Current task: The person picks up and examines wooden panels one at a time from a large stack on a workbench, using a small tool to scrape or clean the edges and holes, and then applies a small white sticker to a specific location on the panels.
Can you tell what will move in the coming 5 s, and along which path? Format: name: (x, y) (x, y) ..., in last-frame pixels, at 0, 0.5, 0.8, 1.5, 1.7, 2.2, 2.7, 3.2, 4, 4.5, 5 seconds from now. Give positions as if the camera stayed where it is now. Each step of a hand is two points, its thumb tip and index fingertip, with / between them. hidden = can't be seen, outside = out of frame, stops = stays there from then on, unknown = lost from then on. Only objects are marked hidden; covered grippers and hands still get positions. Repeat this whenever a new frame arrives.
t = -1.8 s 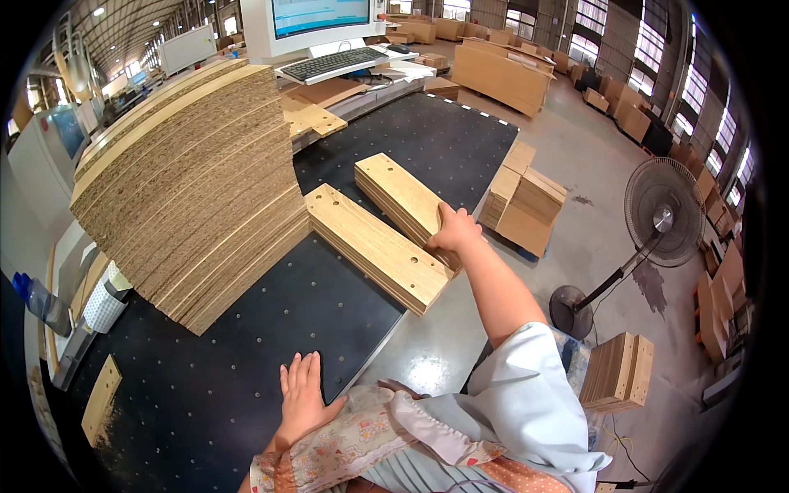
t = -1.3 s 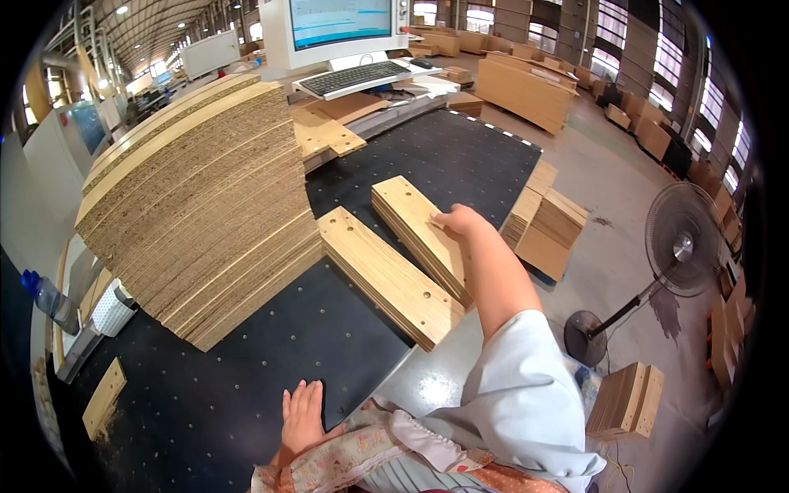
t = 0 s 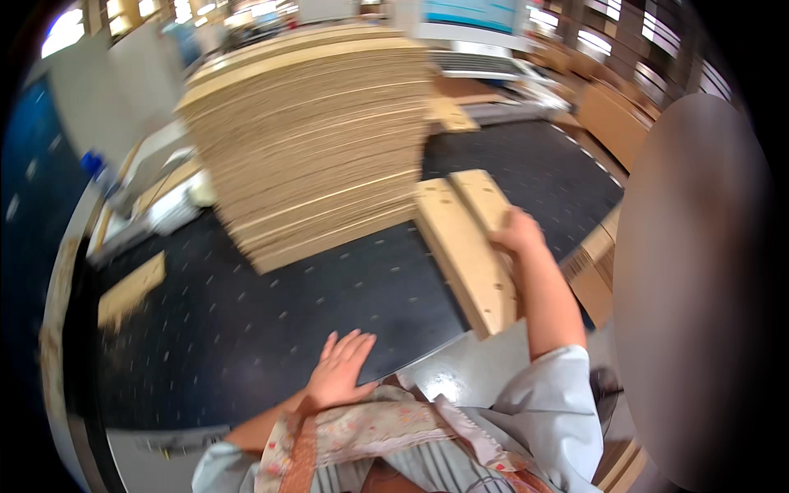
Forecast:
drilled wooden panel: (496, 219) (333, 280) (143, 324) (168, 397) (163, 398) (165, 397) (156, 397) stops
drilled wooden panel: (131, 290) (131, 290) (131, 290) (134, 292) (141, 291) (128, 295) (132, 300) (141, 343) (137, 340) (114, 258) (127, 247)
yellow air blow gun with coiled hose: hidden (163, 453) (163, 453) (163, 453) (163, 453) (163, 453) (163, 453) (163, 453) (163, 453) (163, 453) (196, 453)
left hand: (375, 385)/(371, 338) (361, 356)/(356, 298) (161, 323)/(162, 298) (191, 401)/(181, 368) (185, 403)/(179, 374) (185, 394)/(179, 368) (150, 358)/(137, 335) (117, 374)/(114, 364) (98, 365)/(94, 360) (159, 459)/(155, 459) (200, 451)/(198, 449)
right hand: (493, 240)/(509, 220) (394, 331)/(396, 258) (200, 389)/(186, 315) (170, 290)/(155, 257) (176, 283)/(164, 252) (160, 277)/(151, 267) (166, 279)/(161, 278) (170, 326)/(165, 325) (136, 336)/(134, 333) (127, 298)/(126, 279) (156, 266)/(159, 244)

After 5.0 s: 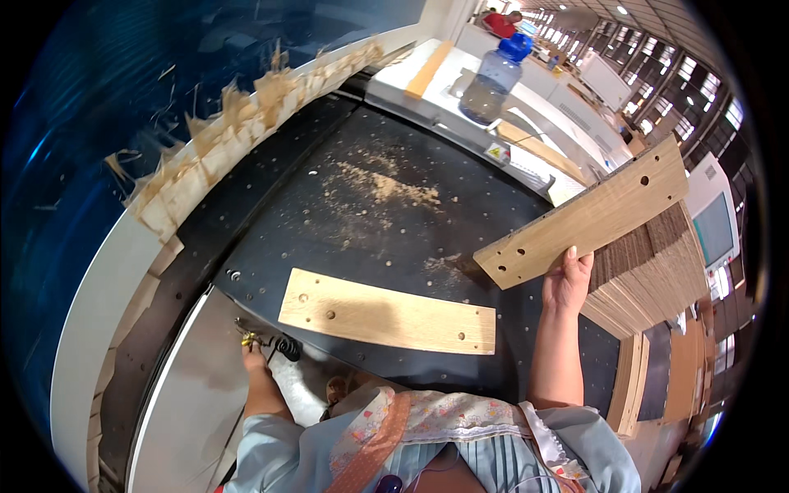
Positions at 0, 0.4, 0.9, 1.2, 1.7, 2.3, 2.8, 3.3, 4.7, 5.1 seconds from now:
drilled wooden panel: (589, 219) (623, 244) (641, 259) (641, 260) (630, 241) (542, 191) (533, 179) (544, 182) (448, 214) (488, 206)
yellow air blow gun with coiled hose: (250, 339) (214, 342) (379, 332) (348, 313) (253, 313) (217, 329) (270, 215) (196, 322) (247, 336) (247, 336)
left hand: (257, 340)/(252, 334) (226, 352)/(221, 345) (381, 349)/(365, 336) (340, 329)/(320, 307) (252, 331)/(234, 323) (224, 336)/(213, 330) (270, 232)/(247, 224) (207, 325)/(206, 315) (291, 371)/(295, 367) (292, 379)/(299, 371)
right hand: (573, 249)/(579, 233) (590, 278)/(600, 262) (607, 289)/(615, 279) (604, 290)/(614, 279) (594, 276)/(601, 267) (524, 240)/(527, 231) (516, 230)/(519, 222) (519, 229)/(524, 220) (491, 236)/(490, 223) (531, 204)/(523, 196)

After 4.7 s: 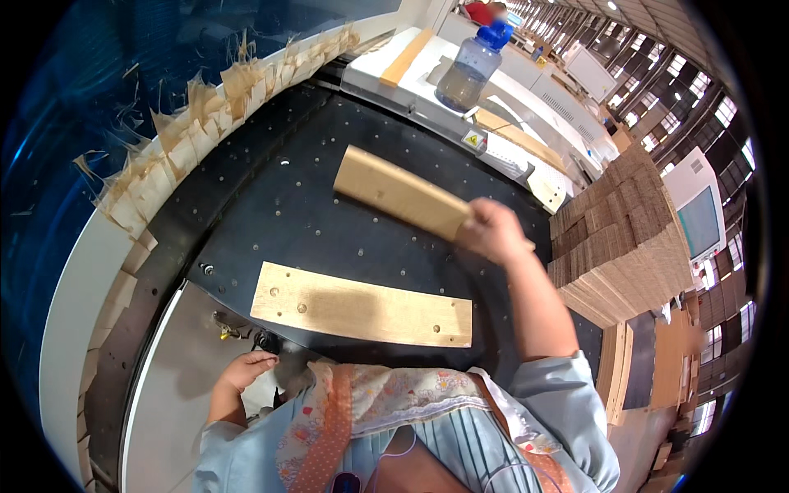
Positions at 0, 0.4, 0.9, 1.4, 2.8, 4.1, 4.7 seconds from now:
drilled wooden panel: (425, 203) (465, 196) (482, 162) (488, 177) (613, 363) (608, 361) (621, 373)
left hand: (273, 364)/(277, 360) (274, 372)/(280, 363) (270, 382)/(284, 363) (372, 258)/(379, 214) (505, 404)/(521, 385) (502, 406)/(518, 389) (498, 374)/(512, 359)
right hand: (470, 226)/(469, 212) (510, 194)/(502, 186) (466, 206)/(455, 187) (477, 233)/(479, 218) (594, 409)/(612, 400) (592, 397)/(604, 390) (607, 397)/(613, 392)

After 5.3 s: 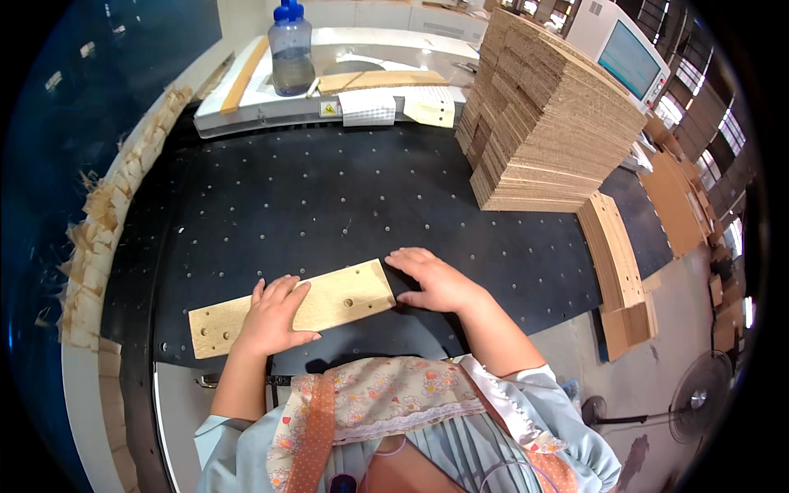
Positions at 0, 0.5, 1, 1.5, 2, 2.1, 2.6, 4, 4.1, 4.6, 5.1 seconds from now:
drilled wooden panel: (293, 309) (276, 299) (276, 304) (276, 302) (277, 303) (278, 302) (278, 305) stops
white touch-up crayon: (312, 86) (312, 86) (313, 88) (316, 102) (367, 211) (384, 230) (377, 257) (360, 271) stops
left hand: (315, 340)/(304, 284) (309, 320)/(290, 277) (318, 325)/(295, 286) (315, 322)/(294, 284) (307, 324)/(291, 281) stops
right hand: (406, 298)/(392, 258) (379, 246)/(372, 216) (312, 108)/(313, 97) (323, 116)/(328, 113) (388, 230)/(380, 217) (401, 248)/(395, 238) (390, 272)/(391, 260) (383, 283)/(379, 272) stops

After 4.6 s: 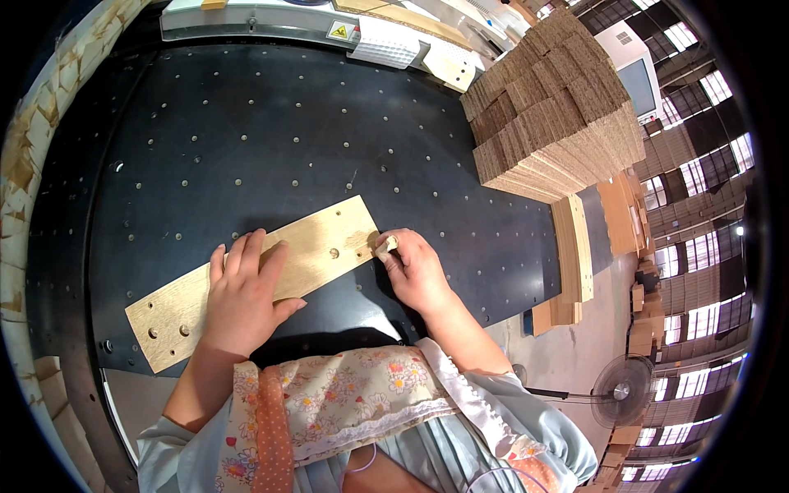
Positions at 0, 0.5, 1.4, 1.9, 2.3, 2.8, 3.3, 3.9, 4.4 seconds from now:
white touch-up crayon: (385, 246) (391, 243) (396, 243) (394, 242) (384, 250) (386, 245) (396, 240) (401, 240) (386, 240)

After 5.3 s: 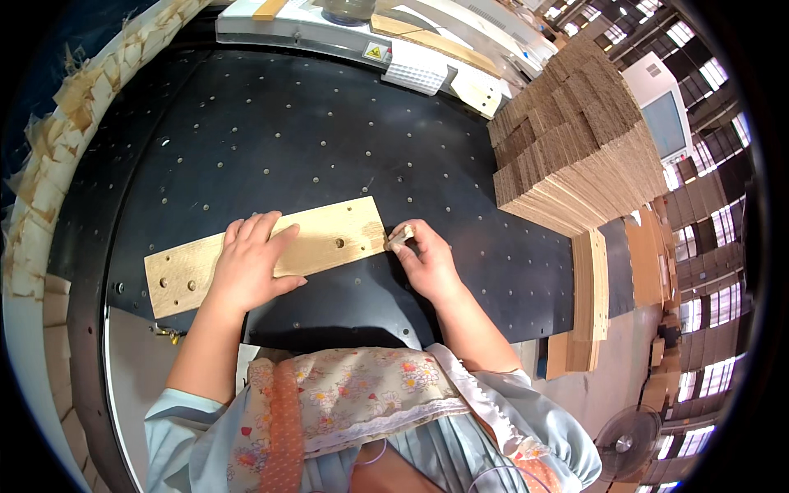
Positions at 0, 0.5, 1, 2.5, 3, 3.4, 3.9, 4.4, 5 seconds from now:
drilled wooden panel: (265, 253) (265, 248) (265, 251) (278, 237) (280, 237) (268, 242) (278, 244) (277, 242) (272, 233)
white touch-up crayon: (399, 238) (391, 236) (416, 195) (370, 20) stops
left hand: (295, 282)/(293, 228) (289, 284)/(287, 231) (290, 286)/(283, 234) (295, 272)/(286, 224) (292, 276)/(284, 225) (277, 279)/(272, 229) (274, 275)/(272, 233) (277, 275)/(276, 228) (283, 270)/(283, 218)
right hand: (397, 244)/(396, 236) (388, 245)/(386, 237) (405, 209)/(407, 195) (457, 93)/(455, 85) (491, 104)/(497, 95) (495, 73)/(498, 77) (500, 73)/(502, 87) (499, 76)/(501, 85) (430, 136)/(437, 127)

